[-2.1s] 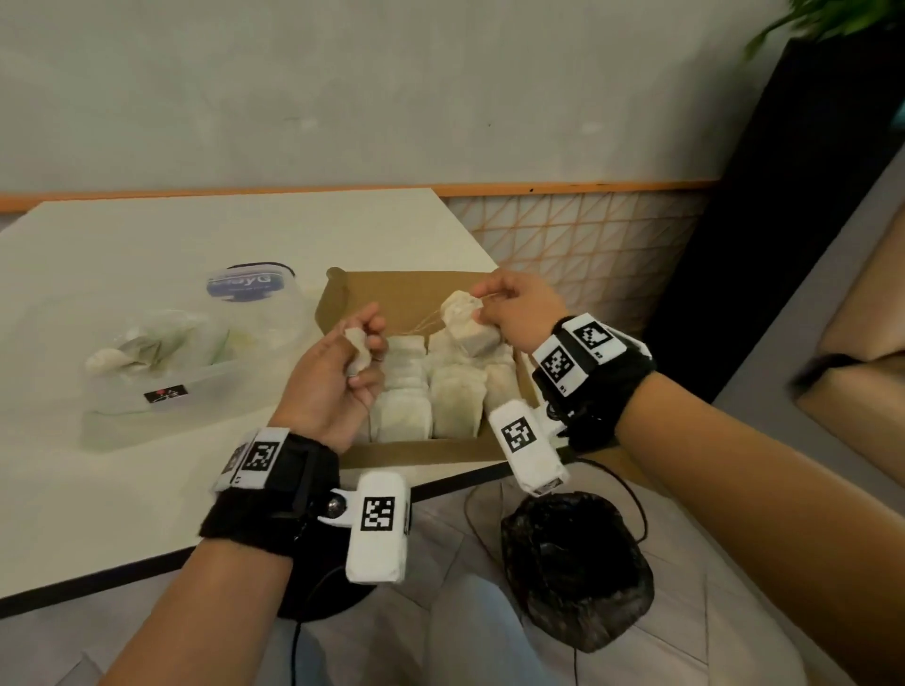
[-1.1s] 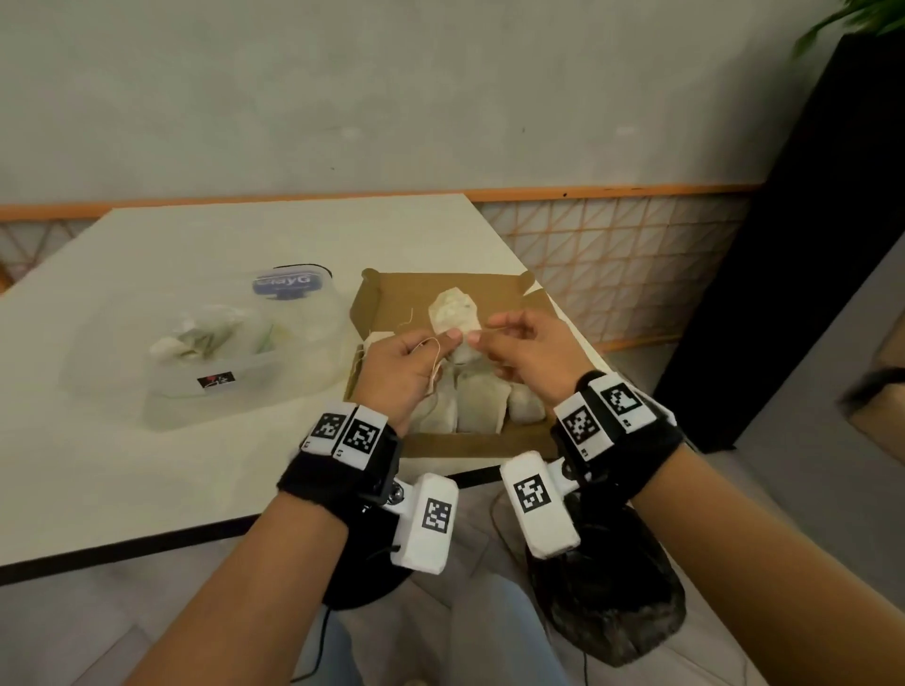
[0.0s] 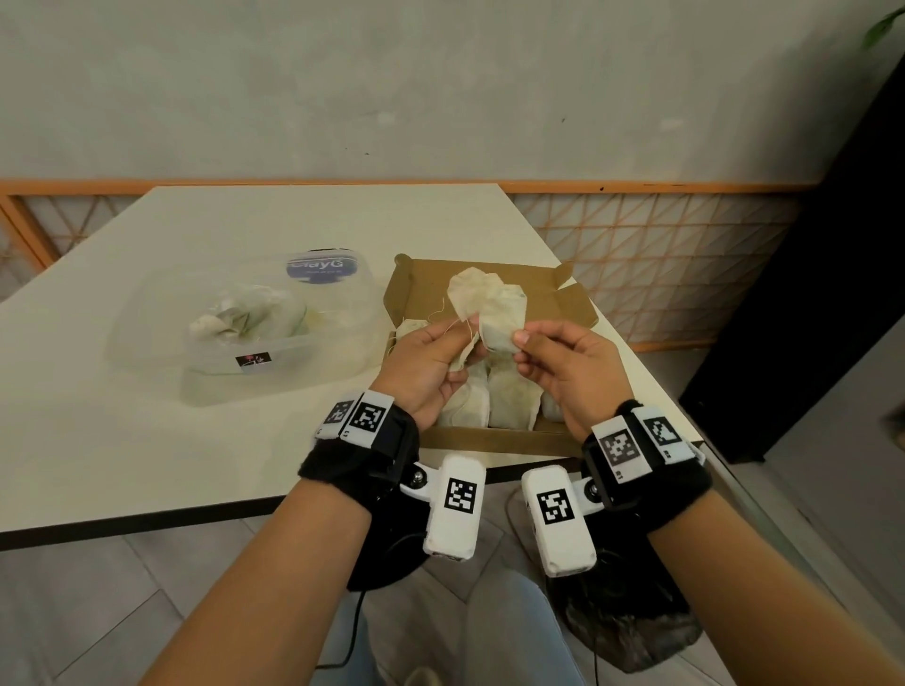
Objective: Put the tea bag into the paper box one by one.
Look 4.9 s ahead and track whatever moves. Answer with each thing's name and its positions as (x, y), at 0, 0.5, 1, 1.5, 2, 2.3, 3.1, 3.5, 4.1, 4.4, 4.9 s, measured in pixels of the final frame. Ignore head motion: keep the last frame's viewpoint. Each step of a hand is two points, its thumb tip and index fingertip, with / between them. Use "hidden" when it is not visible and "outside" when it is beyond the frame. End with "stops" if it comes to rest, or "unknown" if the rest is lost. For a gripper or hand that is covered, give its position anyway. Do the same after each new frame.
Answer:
white tea bag: (492, 307) (491, 315) (496, 325) (493, 336) (511, 331) (508, 332) (504, 336) (490, 333) (485, 327) (485, 328) (509, 357)
white tea bag: (461, 354) (479, 369) (486, 384) (488, 390) (462, 358) (467, 362) (455, 370) (451, 363) (449, 363) (453, 366) (468, 380)
left hand: (477, 320)/(486, 320) (497, 339)/(498, 350) (511, 344)/(503, 372) (527, 345)/(512, 380) (463, 308)/(487, 318) (486, 321)/(496, 330) (481, 311)/(483, 331) (473, 315)/(476, 322) (467, 303)/(475, 315) (479, 307)/(485, 321) (496, 335)/(502, 335)
right hand: (515, 335)/(520, 328) (511, 336)/(516, 328) (513, 318)/(517, 318) (505, 322)/(506, 317) (521, 317)/(522, 317) (515, 315)/(515, 315) (505, 314)/(508, 316) (495, 317)/(498, 309) (491, 310)/(491, 312) (492, 308)/(496, 312) (509, 330)/(506, 319)

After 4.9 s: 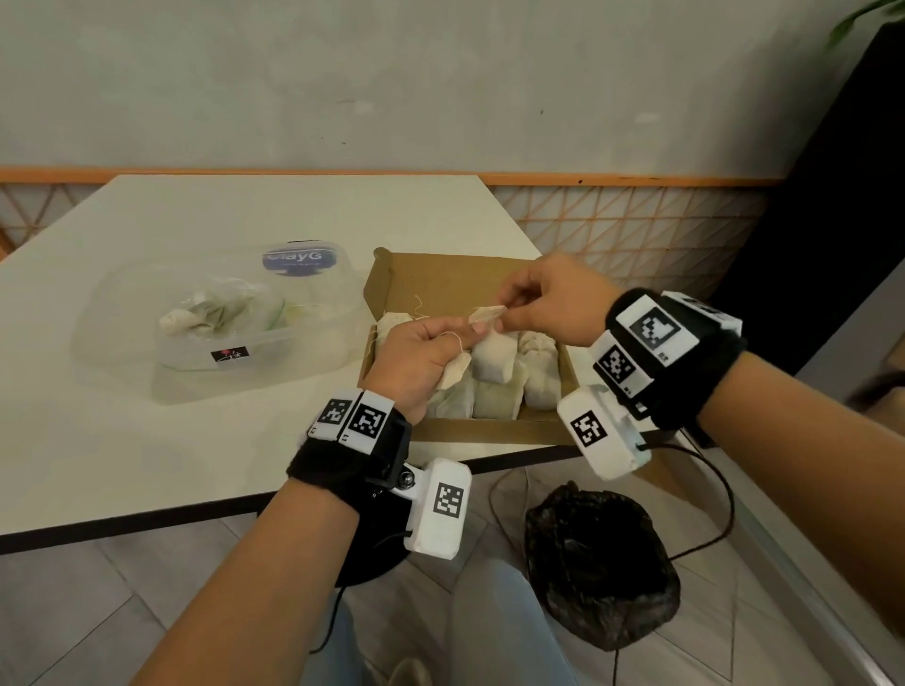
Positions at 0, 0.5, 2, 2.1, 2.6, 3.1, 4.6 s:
white tea bag: (493, 348) (559, 396) (535, 387) stops
white tea bag: (452, 372) (440, 357) (451, 327) (476, 326) (447, 336) (502, 315) (475, 325)
left hand: (481, 326)/(487, 327) (464, 311)/(469, 313) (426, 319)/(436, 283) (432, 320)/(424, 274) (442, 301)/(457, 286) (450, 305)/(451, 303) (481, 328)/(485, 322)
right hand: (494, 322)/(490, 310) (555, 383)/(554, 375) (462, 313)/(474, 312) (480, 315)/(485, 307) (448, 316)/(442, 306) (502, 292)/(508, 293) (461, 293)/(459, 290)

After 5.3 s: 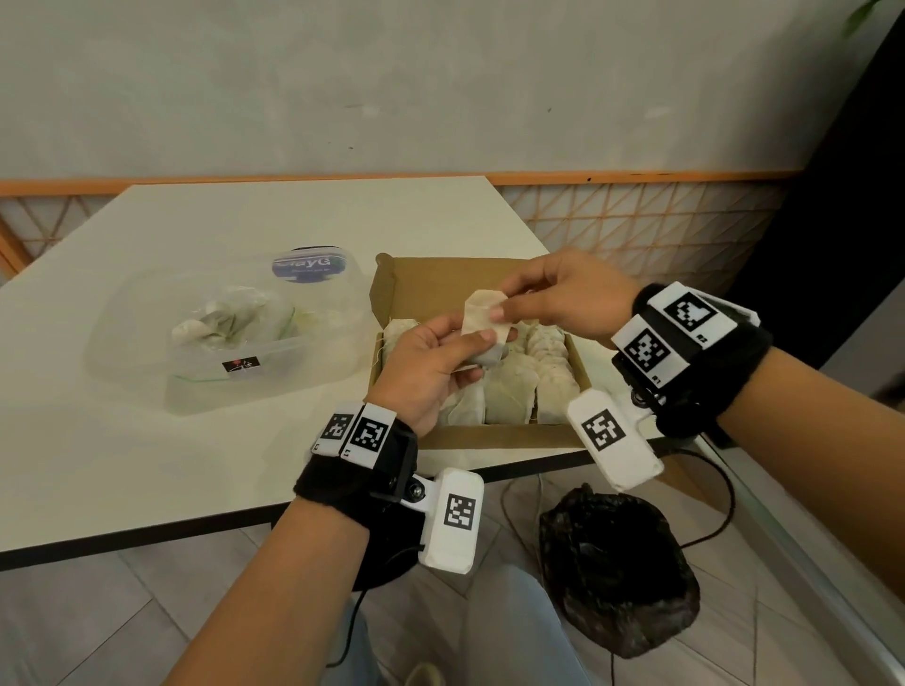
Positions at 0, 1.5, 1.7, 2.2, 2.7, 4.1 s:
white tea bag: (485, 322) (559, 398) (561, 395) (557, 402) stops
clear plastic zip bag: (253, 317) (253, 317) (253, 317) (253, 317) (253, 317) (249, 292)
bunch of tea bags: (213, 327) (213, 327) (213, 327) (213, 327) (213, 327) (249, 280)
left hand: (491, 332)/(493, 317) (457, 311)/(460, 302) (417, 276)/(417, 261) (166, 231)/(176, 230) (211, 281)/(191, 302) (218, 298)/(224, 298)
right hand: (487, 306)/(488, 303) (546, 408)/(547, 379) (540, 392)/(541, 359) (331, 280)/(327, 262) (265, 338)/(252, 335) (249, 290)/(243, 261)

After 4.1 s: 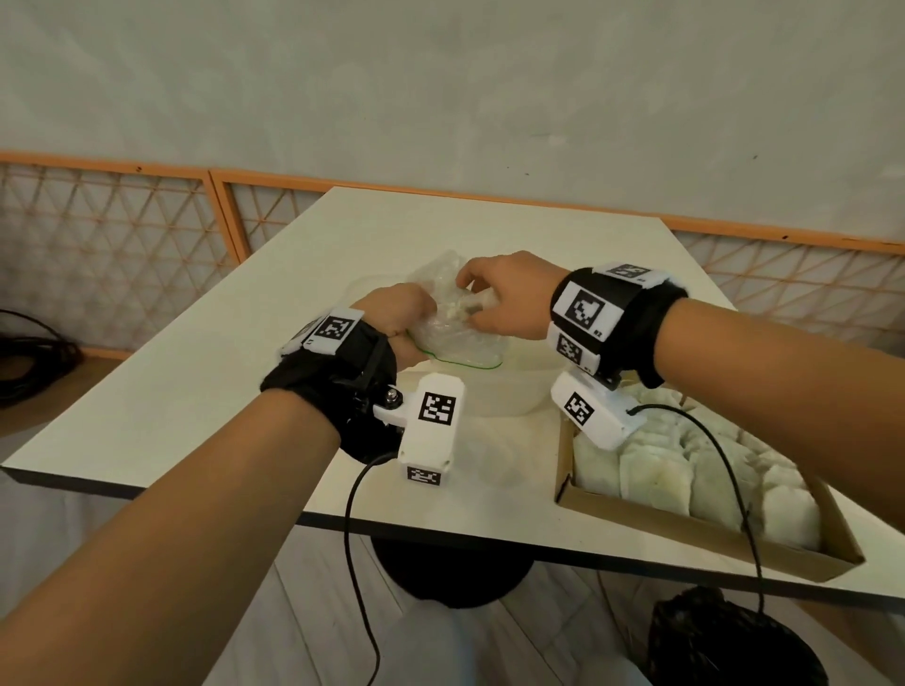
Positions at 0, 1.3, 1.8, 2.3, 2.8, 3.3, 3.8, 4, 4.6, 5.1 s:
clear plastic zip bag: (452, 311) (459, 301) (461, 308) (432, 310) (481, 344) stops
bunch of tea bags: (464, 303) (478, 286) (497, 277) (505, 257) (510, 290) (549, 261) (631, 362) (677, 385) (700, 416) (676, 405)
white tea bag: hidden hidden hidden hidden hidden hidden hidden hidden (770, 391) (789, 422)
left hand: (436, 315)/(430, 313) (433, 313)/(444, 258) (436, 325)/(450, 298) (429, 301)/(424, 296) (450, 319)/(424, 321) (429, 248)/(427, 248) (622, 305)/(655, 323) (659, 344)/(698, 350) (700, 372)/(723, 382) (687, 371)/(689, 371)
right hand: (466, 314)/(460, 284) (471, 313)/(485, 304) (486, 313)/(499, 305) (489, 278)/(494, 279) (501, 321)/(500, 320) (536, 284)/(534, 277) (615, 389)/(598, 317) (699, 415)/(673, 338) (760, 386)/(775, 384) (757, 395)/(767, 393)

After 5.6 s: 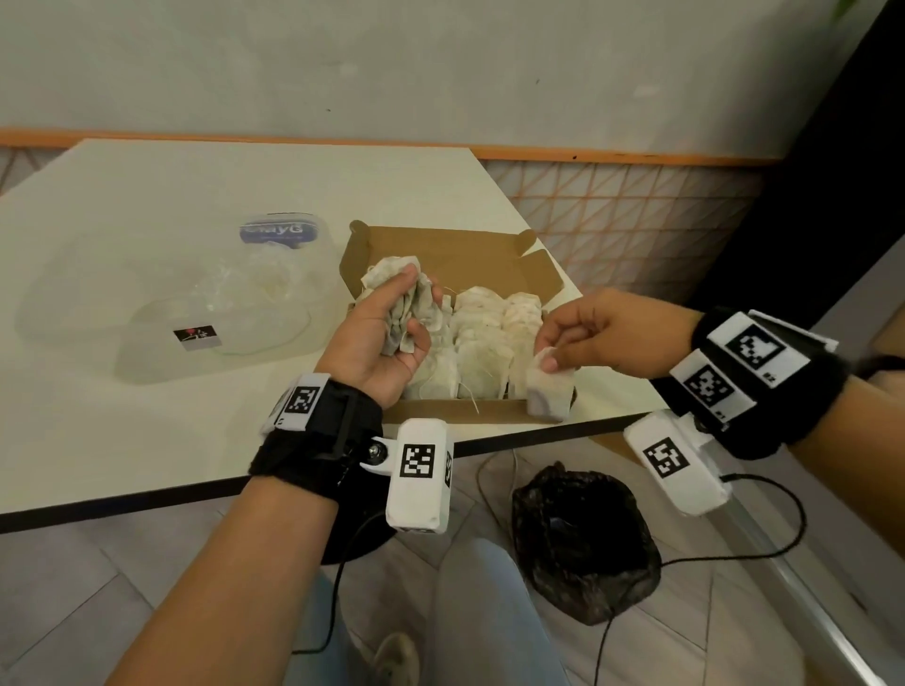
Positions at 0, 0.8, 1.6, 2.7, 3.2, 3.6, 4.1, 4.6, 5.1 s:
bunch of tea bags: (399, 300) (420, 304) (427, 312) (418, 298) (414, 295) (418, 296) (406, 308) (408, 293) (415, 291)
white tea bag: (550, 385) (517, 364) stops
white tea bag: hidden hidden (449, 258) (459, 274) (470, 278) (488, 257) (424, 289) (458, 280) (474, 283)
left hand: (416, 268)/(423, 273) (399, 267)/(431, 270) (421, 270)/(457, 275) (434, 271)/(451, 282) (451, 288)/(449, 286) (424, 277)/(439, 285) (413, 273)/(441, 280) (426, 273)/(440, 277) (410, 261)/(427, 271)
right hand: (540, 371)/(535, 365) (459, 291)/(470, 275) (460, 254)/(467, 244) (453, 305)/(477, 299) (475, 284)/(483, 252) (492, 269)/(492, 266) (434, 286)/(418, 285) (468, 281)/(457, 271) (481, 288)/(471, 282)

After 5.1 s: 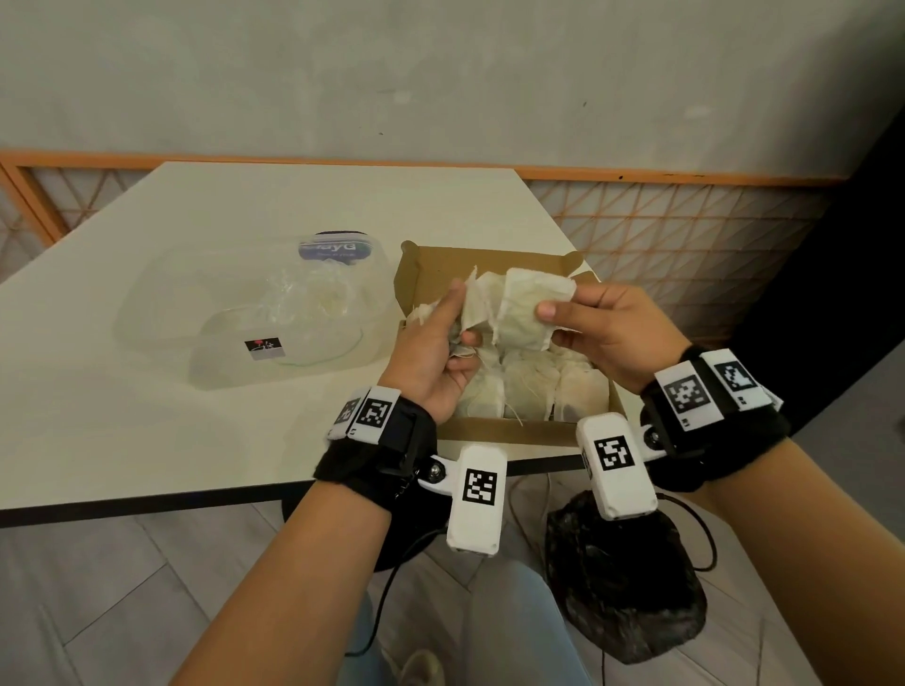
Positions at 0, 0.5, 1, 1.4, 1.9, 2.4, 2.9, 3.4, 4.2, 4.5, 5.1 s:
bunch of tea bags: (467, 311) (456, 315) (444, 309) (447, 310) (450, 340) (452, 342) (457, 332) (431, 324) hidden hidden hidden
white tea bag: (532, 308) (526, 328) (528, 389) (532, 391) (532, 391) (532, 391) (532, 391) hidden hidden hidden hidden
white tea bag: hidden hidden hidden hidden (484, 282) (538, 390) stops
white tea bag: hidden hidden hidden hidden hidden hidden hidden (505, 305) (483, 303) (477, 299) (474, 306)
left hand: (463, 282)/(478, 292) (488, 296)/(497, 302) (458, 289)/(469, 296) (442, 286)/(459, 292) (439, 290)/(469, 294) (429, 296)/(455, 300) (447, 282)/(489, 283) (438, 285)/(461, 299) (467, 279)/(468, 277) (468, 271)/(471, 270) (476, 271)/(478, 267)
right hand: (533, 311)/(522, 305) (515, 321)/(516, 315) (531, 384)/(530, 353) (520, 321)/(535, 302) (491, 278)/(504, 270) (538, 386)/(530, 373) (473, 353)/(456, 298) (493, 307)/(498, 300) (498, 288)/(509, 294) (497, 289)/(514, 290) (475, 283)/(480, 275)

